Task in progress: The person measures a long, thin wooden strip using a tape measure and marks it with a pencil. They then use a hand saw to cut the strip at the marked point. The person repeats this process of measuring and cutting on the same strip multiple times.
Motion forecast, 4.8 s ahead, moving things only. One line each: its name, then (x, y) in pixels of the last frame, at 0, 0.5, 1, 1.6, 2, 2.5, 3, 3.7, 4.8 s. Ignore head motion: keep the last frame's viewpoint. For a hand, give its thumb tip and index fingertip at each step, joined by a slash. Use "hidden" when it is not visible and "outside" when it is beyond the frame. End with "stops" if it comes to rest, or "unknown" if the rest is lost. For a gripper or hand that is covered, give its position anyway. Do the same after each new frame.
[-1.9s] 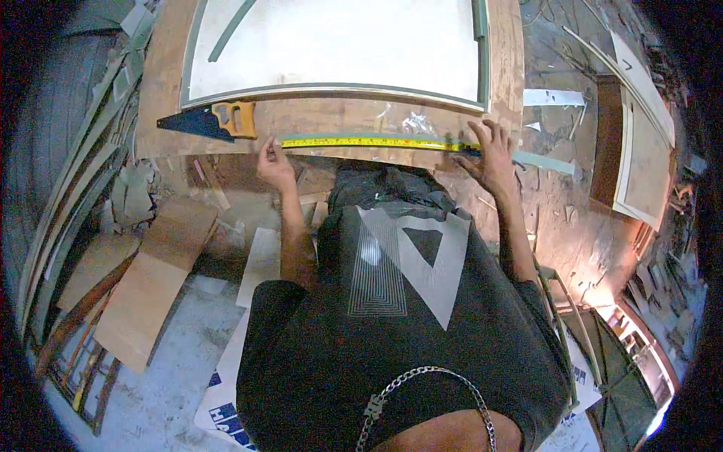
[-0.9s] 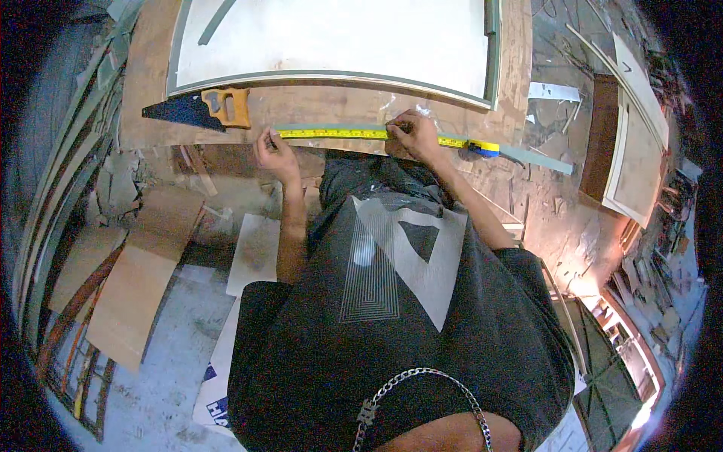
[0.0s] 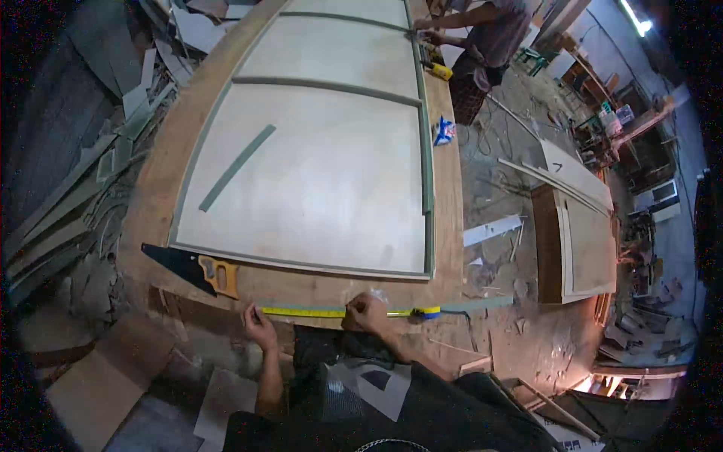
yellow tape measure: (339, 313) (339, 313) (343, 313) (343, 313) (343, 314) (342, 312) (341, 311) (346, 315) (347, 341)
left hand: (257, 306)/(255, 303) (259, 308)/(256, 304) (257, 306)/(254, 303) (258, 306)/(253, 303) (257, 306)/(254, 304) (257, 304)/(254, 302) (257, 304)/(254, 302) (257, 304)/(252, 303) (244, 317)/(237, 318)

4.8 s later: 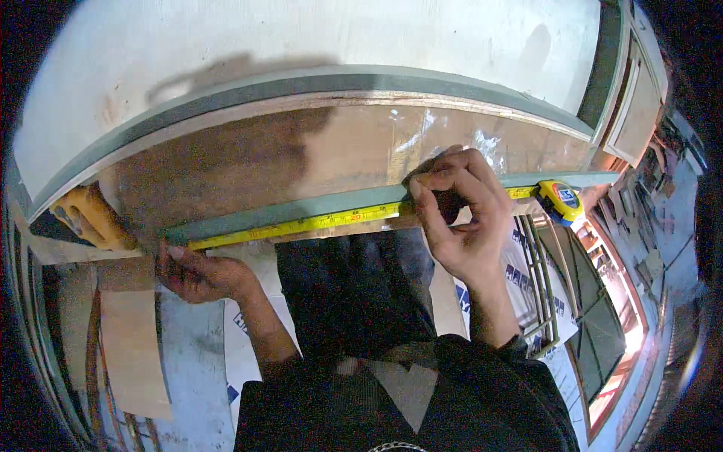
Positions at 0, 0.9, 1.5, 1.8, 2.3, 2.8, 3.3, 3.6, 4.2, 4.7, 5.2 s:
yellow tape measure: (384, 210) (385, 217) (387, 220) (388, 213) (326, 210) (421, 163) (377, 186) (400, 173) (389, 150) (384, 150) (382, 157)
hand saw with orange handle: (77, 215) (77, 215) (77, 215) (77, 215) (77, 215) (64, 209) (450, 391) (552, 326) (478, 315) (461, 302) (442, 296)
left hand: (171, 246)/(164, 243) (165, 249)/(159, 246) (167, 250)/(160, 248) (166, 249)/(159, 247) (199, 223)/(182, 221) (217, 175)/(198, 164) (181, 212)/(172, 199) (173, 217)/(164, 202) (172, 205)/(161, 194) (169, 204)/(163, 195) (171, 210)/(161, 202)
right hand: (425, 189)/(429, 185) (419, 193)/(422, 186) (426, 194)/(427, 186) (436, 187)/(441, 181) (310, 244)/(304, 216) (85, 238)/(84, 174) (471, 402)/(513, 388) (505, 381)/(515, 372) (467, 382)/(477, 368) (458, 372)/(470, 359) (448, 376)/(462, 367)

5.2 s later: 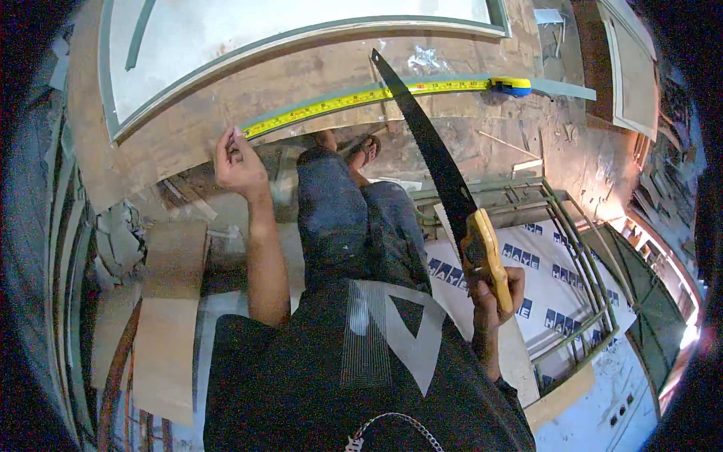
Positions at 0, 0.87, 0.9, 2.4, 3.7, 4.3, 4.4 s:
hand saw with orange handle: (450, 186) (454, 183) (454, 187) (447, 198) (439, 204) (453, 192) (449, 190)
long thin green wooden strip: (416, 80) (416, 80) (416, 80) (407, 82) (406, 83) (399, 83) (415, 81)
left hand: (238, 130)/(231, 127) (236, 134)/(238, 119) (236, 133)/(239, 119) (277, 129)/(263, 115) stops
right hand: (482, 282)/(497, 275) (480, 290)/(493, 286) (478, 293)/(492, 288) (467, 307)/(486, 299) (454, 319)/(470, 308) (460, 307)/(471, 298) (459, 306)/(471, 297)

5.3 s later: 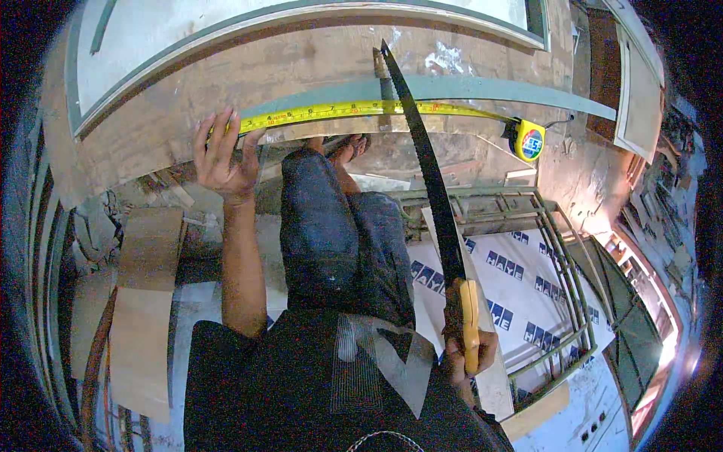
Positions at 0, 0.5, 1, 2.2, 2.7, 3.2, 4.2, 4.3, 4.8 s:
yellow tape measure: (382, 107) (383, 107) (383, 108) (309, 114) (260, 130) (278, 150) (30, 297) (29, 271) (40, 130)
hand saw with orange handle: (443, 215) (448, 213) (447, 213) (457, 215) (464, 206) (518, 222) (613, 246) (608, 257) (578, 315)
long thin green wooden strip: (420, 87) (428, 87) (426, 87) (413, 83) (419, 82) (454, 82) stops
left hand: (257, 126)/(239, 113) (258, 127)/(239, 113) (258, 126)/(239, 112) (253, 126)/(239, 113) (248, 126)/(240, 113) (246, 159)/(250, 156) unknown
right hand: (447, 341)/(461, 336) (456, 344)/(470, 335) (454, 344)/(471, 336) (452, 344)/(460, 329) (464, 337)/(471, 327) (489, 336)/(502, 331) (579, 263)/(586, 268) (582, 270)/(584, 273) (551, 340)/(550, 339)

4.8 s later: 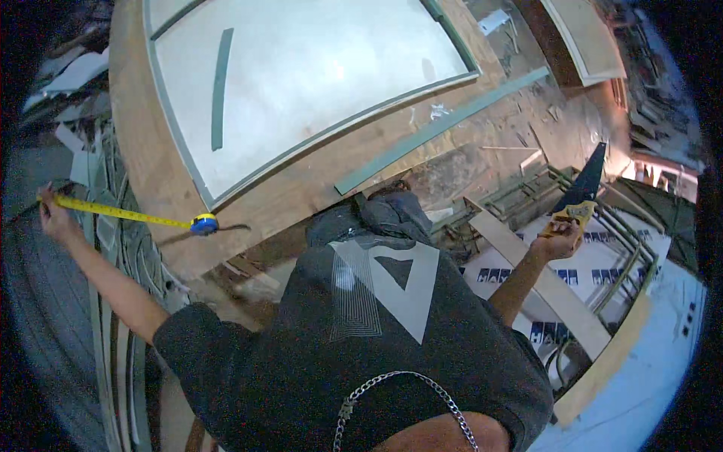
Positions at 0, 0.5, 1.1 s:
yellow tape measure: (147, 218) (163, 189) (183, 172)
hand saw with orange handle: (580, 198) (539, 209) (534, 215)
left hand: (47, 192)/(50, 185) (129, 133)/(122, 129) (379, 153)/(372, 133)
right hand: (575, 223)/(574, 224) (535, 229)/(532, 232) (532, 233)/(530, 235)

